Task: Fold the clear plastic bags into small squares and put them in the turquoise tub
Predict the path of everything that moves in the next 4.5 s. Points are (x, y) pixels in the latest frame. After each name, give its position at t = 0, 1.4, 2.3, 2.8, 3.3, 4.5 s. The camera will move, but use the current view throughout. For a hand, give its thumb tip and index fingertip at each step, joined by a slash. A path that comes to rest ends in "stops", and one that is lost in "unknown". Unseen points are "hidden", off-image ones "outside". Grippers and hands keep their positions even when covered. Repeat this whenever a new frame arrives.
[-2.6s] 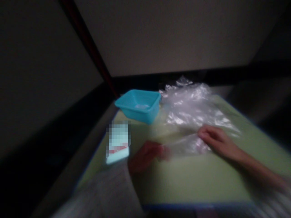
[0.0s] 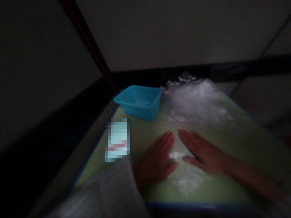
clear plastic bag: (183, 162) (184, 162) (184, 160) (184, 159) (184, 159) (182, 149)
left hand: (176, 166)/(177, 141) (167, 145)/(177, 152) (164, 145)/(175, 148) (165, 146)/(177, 150) (164, 146)/(175, 148) (166, 144)/(176, 148)
right hand: (185, 162)/(180, 136) (195, 142)/(189, 150) (196, 139)/(198, 150) (212, 184)/(205, 180) unknown

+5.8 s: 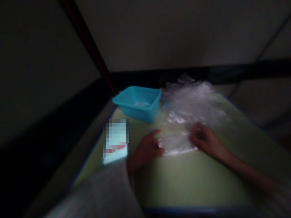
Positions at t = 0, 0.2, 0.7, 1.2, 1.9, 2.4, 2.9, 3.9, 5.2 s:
clear plastic bag: (177, 144) (178, 144) (176, 145) (176, 144) (180, 145) (179, 145) (179, 144) (177, 151) (175, 154)
left hand: (165, 152)/(161, 131) (165, 151)/(160, 133) (164, 150)/(159, 132) (163, 151)/(159, 132) (179, 159)/(179, 141) (189, 165)/(178, 139) (180, 165)/(178, 139) (160, 155)/(169, 135) outside/(200, 183)
right hand: (190, 138)/(193, 134) (194, 135)/(195, 134) (182, 158)/(179, 134) (183, 160)/(180, 134) (182, 163)/(180, 134) (183, 162)/(180, 135) (188, 152)/(181, 135) (196, 145)/(198, 153) (191, 162)/(180, 157)

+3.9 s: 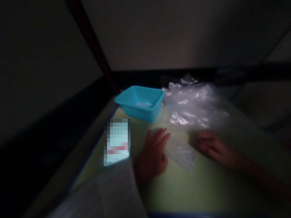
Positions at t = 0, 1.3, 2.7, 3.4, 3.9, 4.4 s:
clear plastic bag: (180, 153) (178, 156) (176, 160) (181, 165) stops
left hand: (162, 157)/(171, 136) outside/(204, 187) outside/(206, 190) (159, 145)/(165, 135) (161, 150)/(166, 133) (165, 153)/(170, 136)
right hand: (199, 147)/(201, 156) (195, 165)/(183, 159) (177, 164)/(165, 143) (192, 138)/(193, 146) (191, 137)/(189, 144) (190, 142)/(185, 140)

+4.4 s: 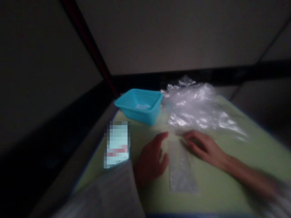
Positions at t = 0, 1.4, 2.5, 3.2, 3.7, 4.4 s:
clear plastic bag: (181, 165) (180, 164) (180, 152) (179, 150) (176, 151) (175, 150)
left hand: (164, 155)/(169, 137) (174, 163)/(178, 166) (170, 160)/(172, 151) (170, 152)/(170, 138) (171, 151)/(170, 138) (168, 151)/(169, 138)
right hand: (189, 143)/(184, 141) (196, 202)/(199, 204) (191, 148)/(193, 152) (189, 144)/(188, 141) (179, 166)/(172, 144) (178, 172)/(171, 143)

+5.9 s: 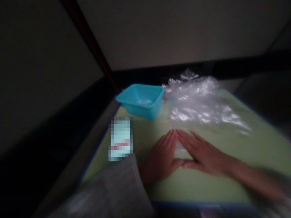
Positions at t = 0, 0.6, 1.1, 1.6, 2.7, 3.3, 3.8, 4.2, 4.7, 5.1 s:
clear plastic bag: (180, 145) (179, 141) (180, 142) (181, 142) (182, 141) (183, 144) (182, 138) (179, 134) (180, 134) (181, 133)
left hand: (184, 163)/(180, 138) (179, 161)/(178, 138) (174, 146)/(175, 144) (175, 142)/(174, 145) (181, 151)/(184, 134) (177, 145)/(175, 129) (176, 144)/(174, 125) (174, 142)/(176, 131) (168, 131)/(161, 119) (147, 112)/(146, 110)
right hand: (183, 168)/(177, 137) (188, 151)/(182, 150) (188, 140)/(186, 144) (186, 143)/(181, 137) (185, 146)/(180, 132) (186, 148)/(179, 132) (187, 138)/(185, 120) (185, 140)/(181, 126) stops

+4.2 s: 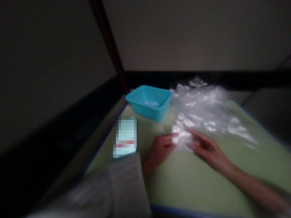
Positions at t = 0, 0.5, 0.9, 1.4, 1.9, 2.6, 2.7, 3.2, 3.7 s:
clear plastic bag: (183, 139) (184, 139) (185, 138) (186, 134) (198, 126) (184, 122) (181, 124) (177, 127) (175, 126)
turquoise plastic tub: (150, 103) (150, 103) (150, 103) (149, 103) (163, 97) (187, 118) stops
left hand: (178, 147)/(180, 136) (173, 135)/(166, 122) (153, 114)/(152, 112) (153, 110)/(152, 110) (159, 116)/(158, 113) (173, 136)/(176, 128) (173, 136)/(175, 129) stops
right hand: (189, 146)/(186, 132) (190, 146)/(185, 134) (190, 145)/(186, 134) (191, 142)/(188, 131) (204, 135)/(201, 123) (191, 125)/(183, 115) (186, 128)/(178, 118) (184, 133)/(177, 129) (185, 132)/(178, 132)

